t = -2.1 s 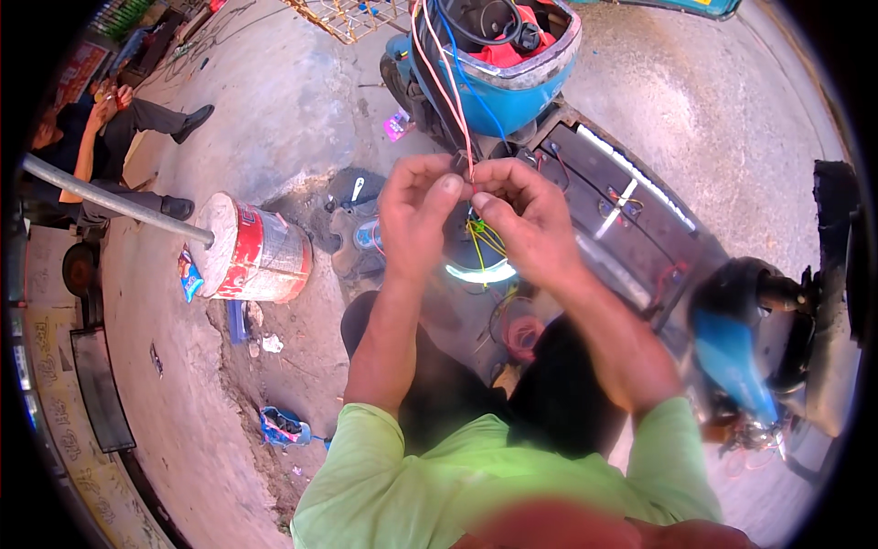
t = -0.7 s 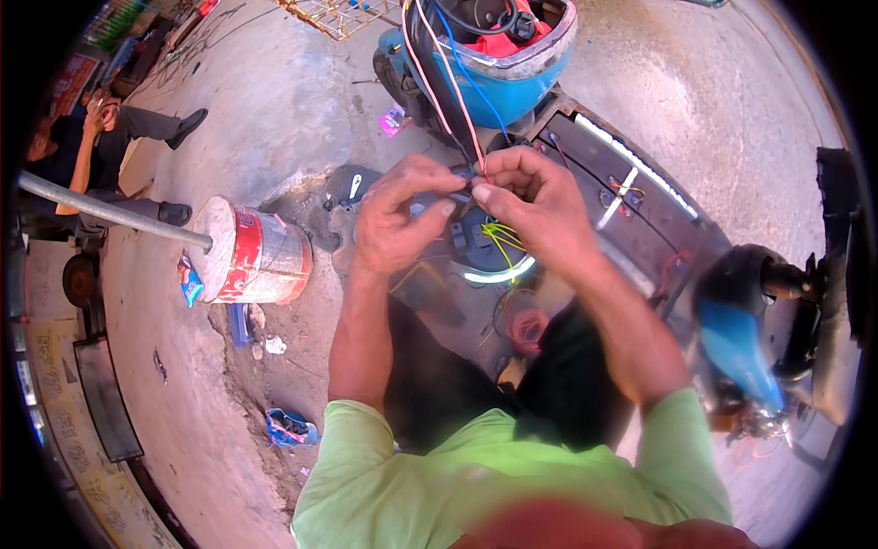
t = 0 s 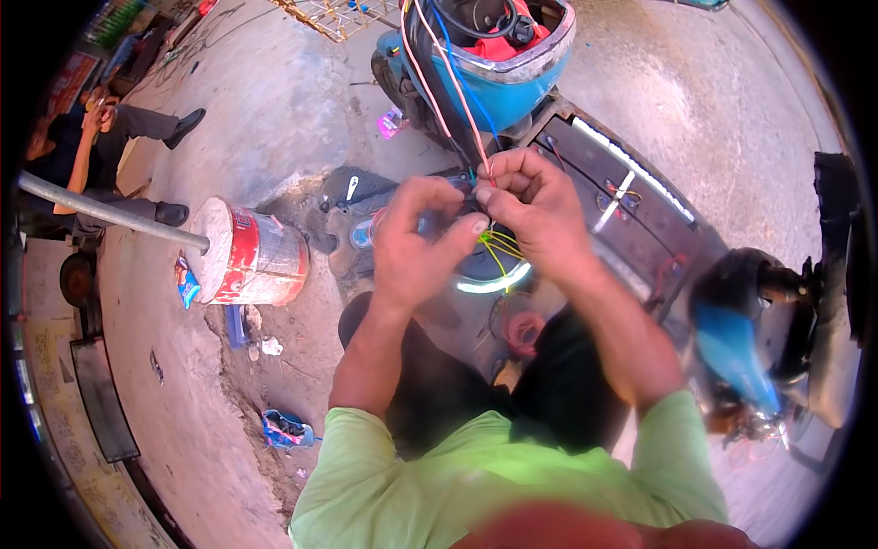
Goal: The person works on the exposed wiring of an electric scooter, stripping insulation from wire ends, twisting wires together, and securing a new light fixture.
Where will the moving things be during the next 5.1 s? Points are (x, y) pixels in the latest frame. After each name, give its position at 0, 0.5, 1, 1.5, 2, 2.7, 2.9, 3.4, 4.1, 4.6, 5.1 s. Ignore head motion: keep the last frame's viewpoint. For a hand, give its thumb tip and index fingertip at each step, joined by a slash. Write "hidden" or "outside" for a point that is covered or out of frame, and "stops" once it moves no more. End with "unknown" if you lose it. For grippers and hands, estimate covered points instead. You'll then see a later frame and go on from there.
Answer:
pink electrical wire: (466, 110) (468, 111) (466, 111) (460, 106) (456, 107) (455, 102) (453, 104) (455, 97) (445, 57) stops
black electrical tape: (468, 210) (459, 238) (470, 216) (450, 213) (460, 182) (470, 184) (471, 186) (473, 202) hidden hidden hidden
left hand: (471, 221)/(451, 197) (451, 257)/(443, 215) (462, 233)/(460, 219) (429, 198)/(430, 195) (450, 176)/(450, 176) (463, 178)/(463, 178) (461, 180)/(462, 179) (456, 211)/(458, 187) (513, 183)/(508, 151) (514, 156)/(508, 141) (496, 152)/(493, 131)
right hand: (481, 189)/(484, 174) (479, 191)/(483, 173) (481, 193)/(485, 175) (488, 198)/(480, 173) (492, 198)/(489, 167) (479, 196)/(481, 180) (480, 195)/(482, 183) (488, 200)/(485, 187) (508, 175)/(506, 177) (505, 169)/(513, 172) (505, 170)/(502, 167)

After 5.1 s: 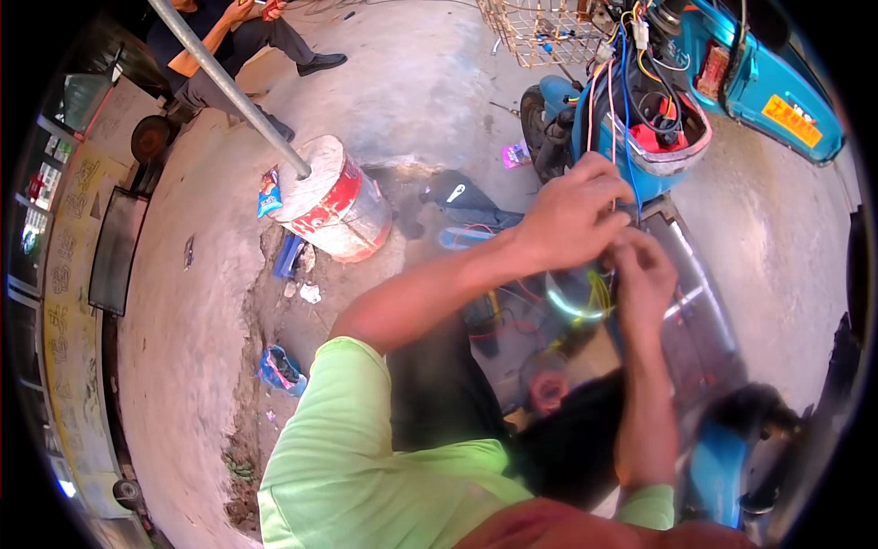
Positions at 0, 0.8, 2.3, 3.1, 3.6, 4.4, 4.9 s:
pink electrical wire: (613, 126) (615, 167) (616, 136) (611, 127) (618, 148) (602, 165) (601, 159)
black electrical tape: hidden (603, 230) hidden hidden (601, 233) (585, 220) (600, 223)
left hand: (619, 220)/(624, 203) (589, 239)/(599, 215) (629, 240)/(639, 218) (622, 224)/(630, 205) (601, 246)/(608, 215) (572, 229)/(577, 207) (603, 228)/(610, 201)

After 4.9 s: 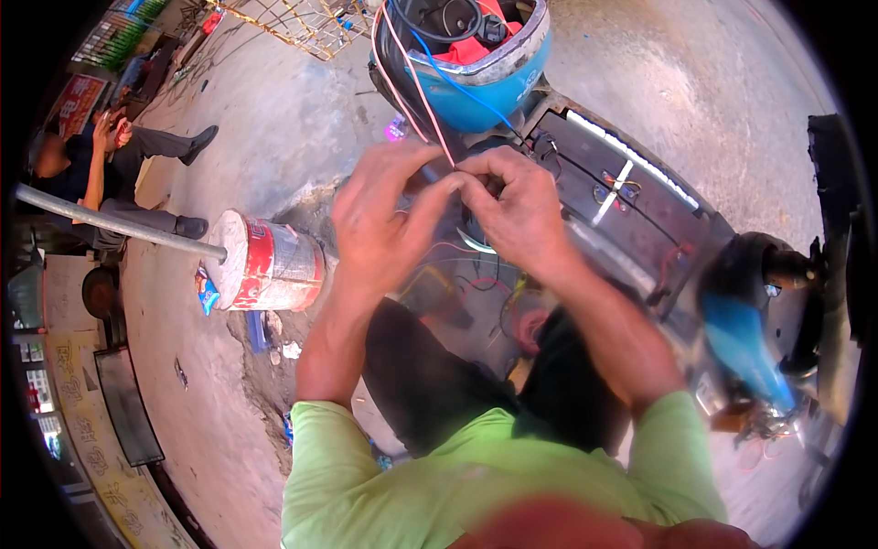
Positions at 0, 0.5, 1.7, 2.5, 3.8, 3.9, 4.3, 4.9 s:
pink electrical wire: (424, 102) (418, 68) (424, 102) (422, 91) (437, 88) (434, 87) stops
round light fixture with yellow wires: (475, 231) (484, 230) (479, 236) (470, 248) (485, 249) (480, 250) (458, 250) (475, 257)
black electrical tape: (439, 172) (468, 152) (427, 200) (475, 157) (464, 176) (461, 176) (447, 180) (449, 188)
left hand: (447, 174)/(436, 144) (466, 138)/(465, 124) (421, 209)/(416, 191) (481, 159)/(470, 134) (464, 204)/(460, 161) (460, 202)/(455, 161) (444, 200)/(435, 172) (446, 206)/(442, 176)
right hand: (465, 180)/(465, 171) (476, 174)/(475, 176) (463, 182)/(465, 181) (463, 187)/(463, 189) (477, 171)/(474, 184) (477, 170)/(474, 184) (471, 172)/(472, 181) (475, 164)/(469, 180)

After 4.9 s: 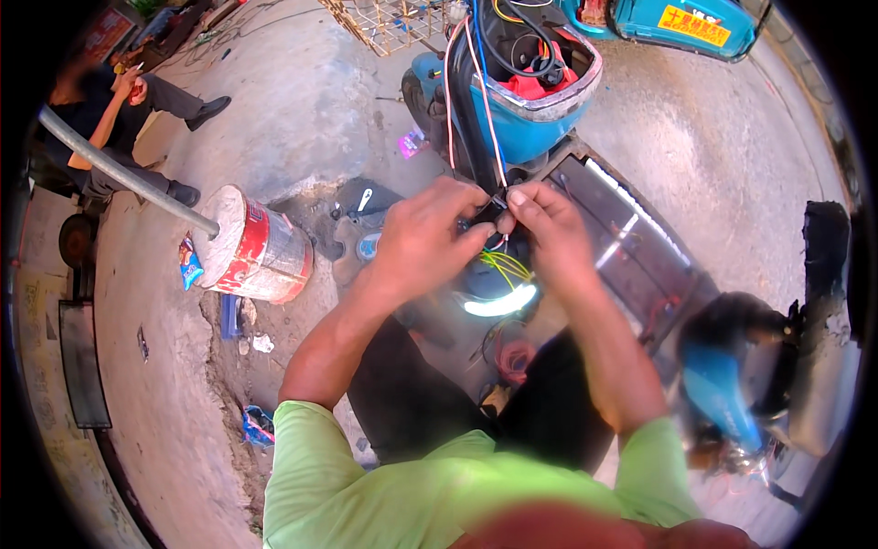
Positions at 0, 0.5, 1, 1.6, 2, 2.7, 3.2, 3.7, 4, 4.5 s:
pink electrical wire: (488, 117) (490, 118) (486, 124) (487, 97) (487, 93) (484, 94) (488, 97) (486, 98) (488, 98) (494, 97)
black electrical tape: (487, 211) (466, 220) (479, 215) hidden hidden hidden (520, 192) (538, 202) (539, 191) (537, 183)
left hand: (480, 228)/(484, 199) (460, 231)/(472, 203) (461, 231)/(476, 202) (531, 223)/(520, 197) (538, 211)/(506, 194) (535, 189)/(509, 196) (506, 172)/(497, 185) (502, 182)/(488, 193) (504, 180)/(496, 187) (508, 179)/(502, 170)
right hand: (514, 194)/(505, 208) (511, 195)/(499, 200) (502, 206)/(496, 198) (513, 216)/(510, 201) (516, 219)/(513, 199) (529, 209)/(509, 210) (529, 203)/(511, 203) (511, 206)/(520, 183) (517, 194)/(527, 178) (515, 188)/(542, 170)

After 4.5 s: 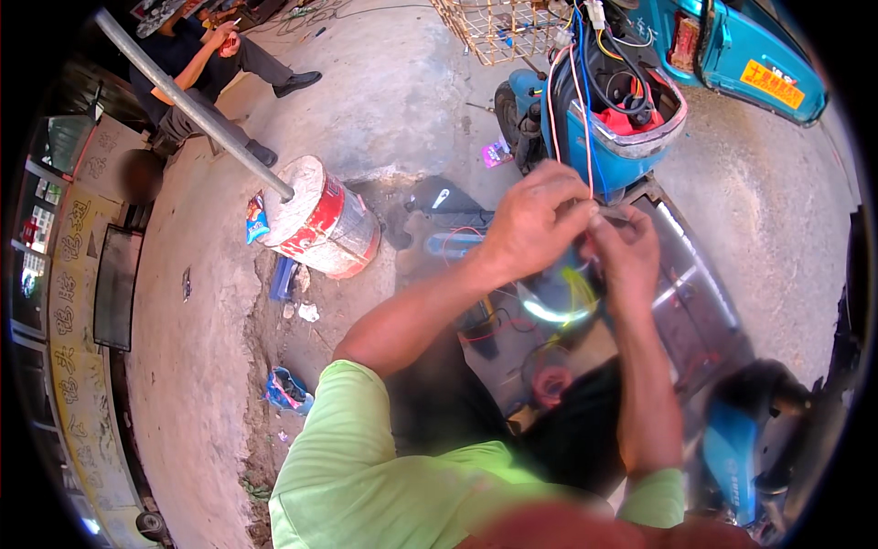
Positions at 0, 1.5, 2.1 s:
pink electrical wire: (587, 126) (565, 145) (573, 152)
black electrical tape: (612, 215) (546, 228) (551, 232)
left hand: (589, 205)/(584, 197) (527, 260)/(535, 241) (545, 244)/(553, 218)
right hand: (593, 217)/(618, 205) (562, 225)/(555, 221) (562, 224)/(559, 223)

